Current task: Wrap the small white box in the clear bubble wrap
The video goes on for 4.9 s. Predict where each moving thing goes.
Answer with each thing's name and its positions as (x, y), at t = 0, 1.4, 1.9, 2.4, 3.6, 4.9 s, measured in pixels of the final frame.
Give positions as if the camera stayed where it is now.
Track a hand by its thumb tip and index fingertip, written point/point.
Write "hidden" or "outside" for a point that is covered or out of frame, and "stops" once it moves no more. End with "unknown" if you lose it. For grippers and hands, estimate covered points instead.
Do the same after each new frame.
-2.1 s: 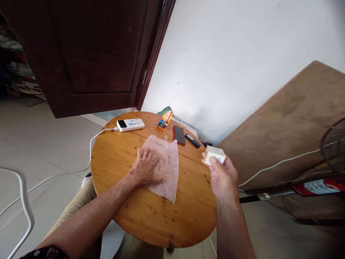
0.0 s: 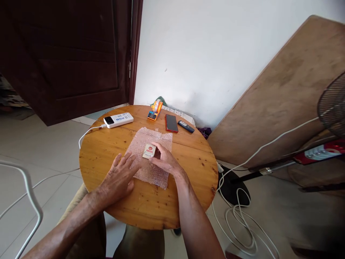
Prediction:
clear bubble wrap sheet: (150, 157) (153, 151) (150, 150) (152, 149) (155, 151) (161, 154)
left hand: (128, 177)/(140, 167) (148, 153)/(147, 153) (148, 153)/(148, 151) (147, 151)/(147, 151) (141, 154)/(139, 156) (152, 160)/(154, 159)
right hand: (150, 159)/(149, 143) (157, 155)/(159, 158) (153, 153)/(152, 155) (149, 159)/(148, 155) (148, 158)/(142, 155) (160, 149)/(157, 148)

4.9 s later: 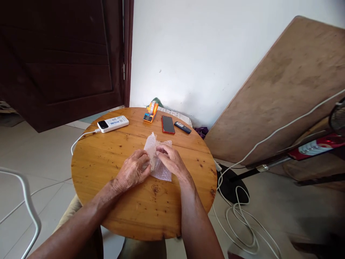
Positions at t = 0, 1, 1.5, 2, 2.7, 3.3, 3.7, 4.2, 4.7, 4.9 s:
clear bubble wrap sheet: (157, 158) (156, 157) (154, 156) (151, 154) (149, 153) (149, 153) (150, 153) stops
left hand: (148, 164)/(150, 163) (150, 166)/(154, 162) (150, 167)/(158, 159) (149, 167)/(154, 148) (146, 166)/(151, 149) (148, 163)/(150, 162) (148, 164)/(150, 162) (147, 164)/(155, 157) (147, 164)/(153, 158) (147, 163)/(149, 159)
right hand: (157, 152)/(154, 151) (162, 162)/(165, 151) (157, 156)/(161, 147) (154, 158)/(158, 146) (152, 166)/(153, 147) (163, 158)/(163, 147) (154, 150)/(156, 154) (150, 150)/(153, 151) (151, 150)/(152, 146) (151, 155)/(153, 153)

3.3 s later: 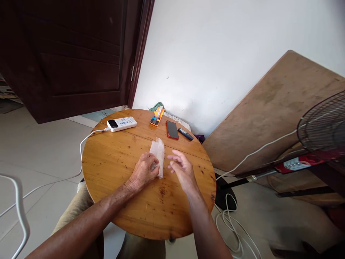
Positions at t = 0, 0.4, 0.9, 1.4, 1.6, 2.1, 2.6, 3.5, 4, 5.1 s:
clear bubble wrap sheet: (157, 157) (158, 157) (158, 155) (160, 155) (161, 157) (157, 173) (156, 174) (158, 169) stops
left hand: (155, 166)/(158, 165) (155, 167)/(158, 166) (155, 167)/(163, 161) (155, 167)/(161, 161) (154, 166)/(157, 162) (155, 170)/(156, 165) (155, 175)/(159, 167) (155, 165)/(150, 161) (156, 173)/(155, 170) (156, 174)/(156, 168)
right hand: (171, 162)/(171, 151) (162, 154)/(163, 158) (158, 154)/(160, 155) (160, 154)/(160, 150) (160, 159)/(161, 157) (159, 176)/(159, 168) (159, 175)/(159, 167) (163, 164)/(164, 173) (165, 163)/(166, 173) (158, 164)/(156, 164)

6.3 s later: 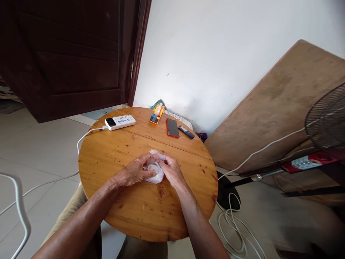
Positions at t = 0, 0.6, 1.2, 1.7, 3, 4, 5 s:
left hand: (154, 174)/(159, 161) (155, 172)/(154, 169) (155, 171)/(155, 158) (156, 167)/(153, 166) (155, 167)/(152, 149) (153, 161)/(151, 151) (150, 164)/(150, 152)
right hand: (154, 157)/(153, 159) (160, 159)/(159, 164) (162, 170)/(159, 171) (154, 179)/(154, 165) (156, 154)/(155, 158) (156, 158)/(150, 160) (156, 162)/(150, 166)

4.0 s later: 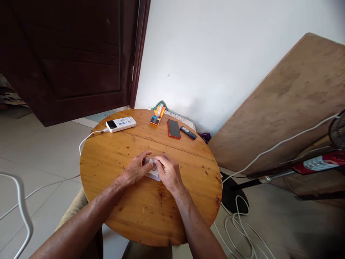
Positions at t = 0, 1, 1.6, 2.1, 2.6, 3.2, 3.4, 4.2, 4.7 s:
left hand: (153, 163)/(151, 152) (151, 166)/(151, 154) (151, 165)/(153, 156) (153, 165)/(153, 157) (151, 165)/(153, 157) (151, 165)/(153, 157) (152, 164)/(153, 156) (145, 168)/(151, 152) (147, 168)/(151, 151)
right hand: (156, 159)/(151, 162) (156, 164)/(150, 168) (160, 163)/(155, 162) (161, 163)/(153, 164) (159, 164)/(156, 158) (154, 175)/(153, 155) stops

